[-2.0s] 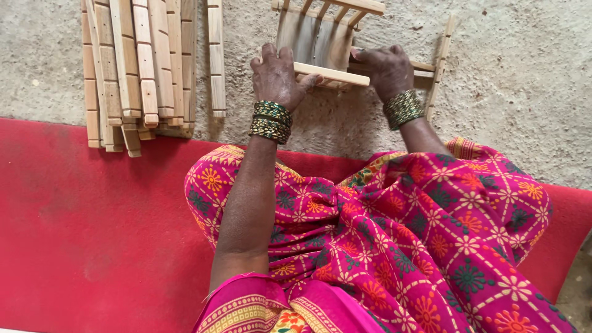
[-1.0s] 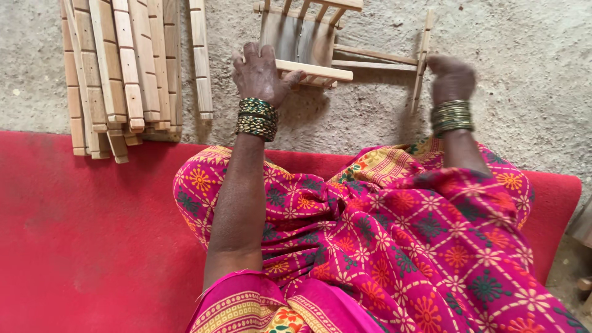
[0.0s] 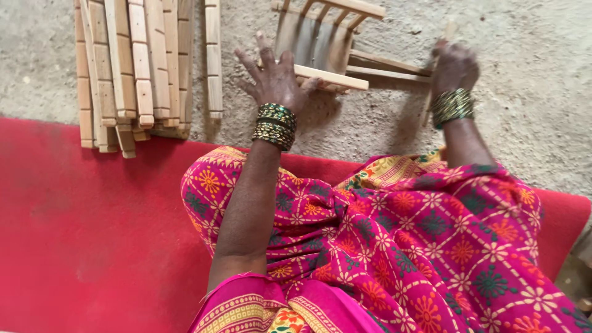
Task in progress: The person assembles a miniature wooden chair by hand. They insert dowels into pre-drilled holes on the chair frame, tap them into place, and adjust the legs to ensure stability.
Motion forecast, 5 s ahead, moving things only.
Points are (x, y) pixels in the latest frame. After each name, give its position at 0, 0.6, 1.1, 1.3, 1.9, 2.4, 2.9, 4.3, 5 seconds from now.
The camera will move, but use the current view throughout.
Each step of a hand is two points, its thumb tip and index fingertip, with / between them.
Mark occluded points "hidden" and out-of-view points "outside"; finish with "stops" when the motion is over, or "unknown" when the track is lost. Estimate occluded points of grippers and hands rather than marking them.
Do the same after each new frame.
miniature wooden cart with grey-streaked bed: (314, 44) (321, 38) (324, 39) (327, 43) (337, 47) (368, 61) (359, 64) stops
small reddish sandpaper piece: hidden hidden (430, 76) (434, 69) (394, 75) (427, 64) (432, 57) (389, 58) (381, 102)
left hand: (319, 80)/(287, 58) (333, 74)/(311, 56) (343, 78)/(328, 65) (346, 71)/(326, 63) (348, 70)/(325, 65) (336, 56)/(325, 67) (308, 55)/(319, 74) stops
right hand: (440, 42)/(435, 50) (448, 68)/(444, 69) (445, 80)/(443, 71) (443, 76)/(443, 66) (403, 79)/(400, 74) (436, 75)/(438, 66) (439, 69)/(441, 62) (392, 52)/(385, 53) (390, 101)/(384, 97)

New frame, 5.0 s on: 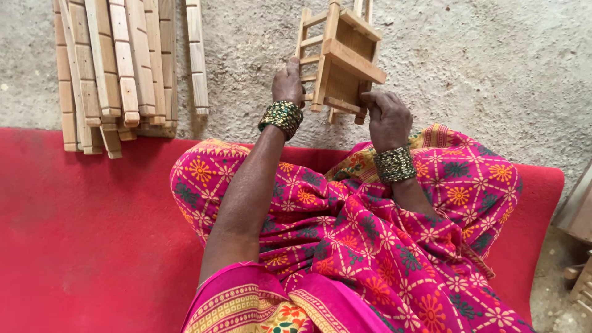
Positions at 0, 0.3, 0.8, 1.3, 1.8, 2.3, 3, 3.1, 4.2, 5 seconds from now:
small reddish sandpaper piece: (363, 97) (361, 96) (357, 95) (323, 108) (346, 117) (329, 111) (321, 68) (346, 68) (345, 32) (380, 62)
right hand: (371, 96)/(365, 92) (335, 87)/(330, 86) (366, 98)/(362, 94) (330, 110)/(331, 109) (354, 116)/(358, 119) (339, 109)/(341, 112) (331, 66)/(335, 70) (350, 74)/(350, 75) (361, 31)/(361, 38) (389, 58)/(390, 59)

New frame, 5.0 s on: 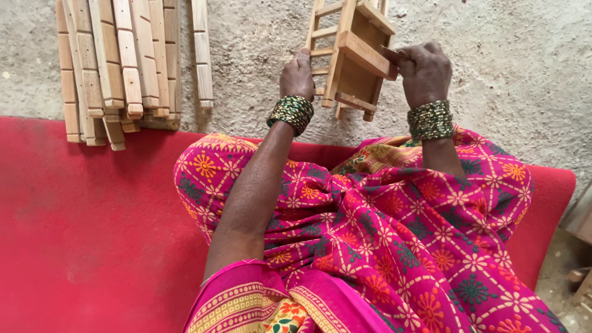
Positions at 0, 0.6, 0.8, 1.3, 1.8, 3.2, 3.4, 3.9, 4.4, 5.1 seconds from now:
miniature wooden cart with grey-streaked bed: (352, 57) (348, 55) (350, 55) (350, 57) (343, 54) (336, 50) (343, 50) (348, 48) (350, 43) (261, 22)
small reddish sandpaper piece: (389, 55) (376, 53) (402, 58) (376, 46) (343, 31) (333, 30) (368, 46) (352, 90) (396, 90) (399, 92)
left hand: (302, 48)/(308, 67) (300, 48)/(308, 73) (301, 47)/(306, 70) (303, 49)/(311, 75) (300, 47)/(309, 73) (295, 47)/(306, 71) (296, 47)/(306, 73) (298, 47)/(308, 72) (305, 41)/(314, 62) (242, 3)/(234, 17)
right hand: (399, 51)/(399, 52) (382, 66)/(378, 59) (410, 65)/(407, 60) (388, 13)/(378, 5) (366, 41)/(354, 32) (351, 35)/(347, 30) (381, 56)/(372, 47) (374, 94)/(365, 86) (401, 101)/(402, 90) (403, 105)/(404, 88)

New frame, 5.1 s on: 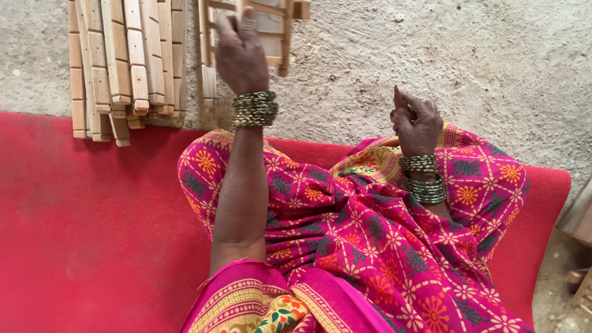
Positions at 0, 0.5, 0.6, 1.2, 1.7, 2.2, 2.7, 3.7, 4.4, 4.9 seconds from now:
miniature wooden cart with grey-streaked bed: (264, 28) (125, 18) (136, 18) (152, 17) stops
small reddish sandpaper piece: (398, 97) (395, 96) (396, 95) (559, 148) (549, 174) (541, 194) hidden hidden hidden hidden
left hand: (246, 9)/(238, 23) (170, 13)/outside (190, 21)/(161, 12) (210, 38)/(175, 33) (211, 41)/(176, 33) (212, 40)/(180, 33) (210, 41)/(177, 31) (216, 40)/(180, 31) (216, 38)/(180, 27) (219, 36)/(188, 28)
right hand: (402, 109)/(402, 93) (400, 110)/(402, 94) (401, 110)/(403, 93) (569, 136)/(570, 136) (557, 183)/(558, 181) (543, 199)/(545, 195) (559, 191)/(554, 185) (570, 183)/(567, 179) unknown

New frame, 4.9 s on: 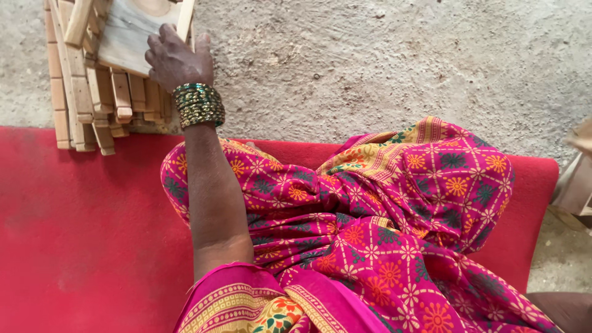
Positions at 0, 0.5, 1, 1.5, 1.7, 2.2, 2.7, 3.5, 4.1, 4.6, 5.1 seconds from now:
miniature wooden cart with grey-streaked bed: (134, 28) (133, 33) (139, 43) stops
miniature wooden cart with tan bed: hidden (498, 36) (384, 57) (375, 60) stops
small reddish sandpaper piece: hidden hidden (328, 159) (312, 178) (351, 142) (309, 109) (318, 97) (339, 68) (297, 71) (252, 68) (305, 146)
left hand: (204, 39)/(172, 33) (202, 25)/(168, 14) (253, 26)/(283, 39) (233, 56)/(274, 61) (224, 59)/(264, 61) (232, 57)/(264, 64) (243, 55)/(264, 66) (240, 54)/(266, 61) (225, 56)/(266, 51) (224, 53)/(266, 47) (248, 46)/(256, 47)

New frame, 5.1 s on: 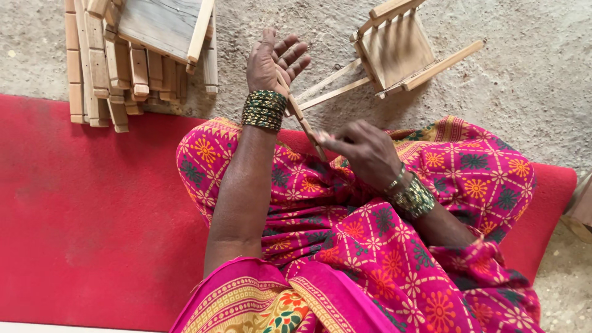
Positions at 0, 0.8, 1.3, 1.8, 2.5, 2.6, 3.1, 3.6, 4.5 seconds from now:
miniature wooden cart with tan bed: (396, 52) (397, 50) (397, 51) (400, 47) (414, 41) (416, 41) (408, 43) (402, 40) (396, 41)
small reddish sandpaper piece: (317, 138) (332, 143) (317, 95) (351, 63) (368, 36) (367, 37) (364, 41) (363, 48) (398, 89)
left hand: (266, 31)/(273, 32) (260, 29)/(271, 31) (265, 30)/(274, 32) (280, 41)/(283, 48) (311, 67)/(313, 64) (310, 64)/(311, 62) (303, 61)/(305, 62) (303, 58)/(303, 59) (294, 55)/(296, 57)
right hand: (340, 146)/(322, 143) (343, 155)/(332, 147) (334, 103)/(323, 90) (359, 68)/(357, 64) (373, 30)/(377, 30) (371, 25)/(376, 27) (371, 40)/(378, 42) (374, 54)/(375, 56) (399, 103)/(396, 102)

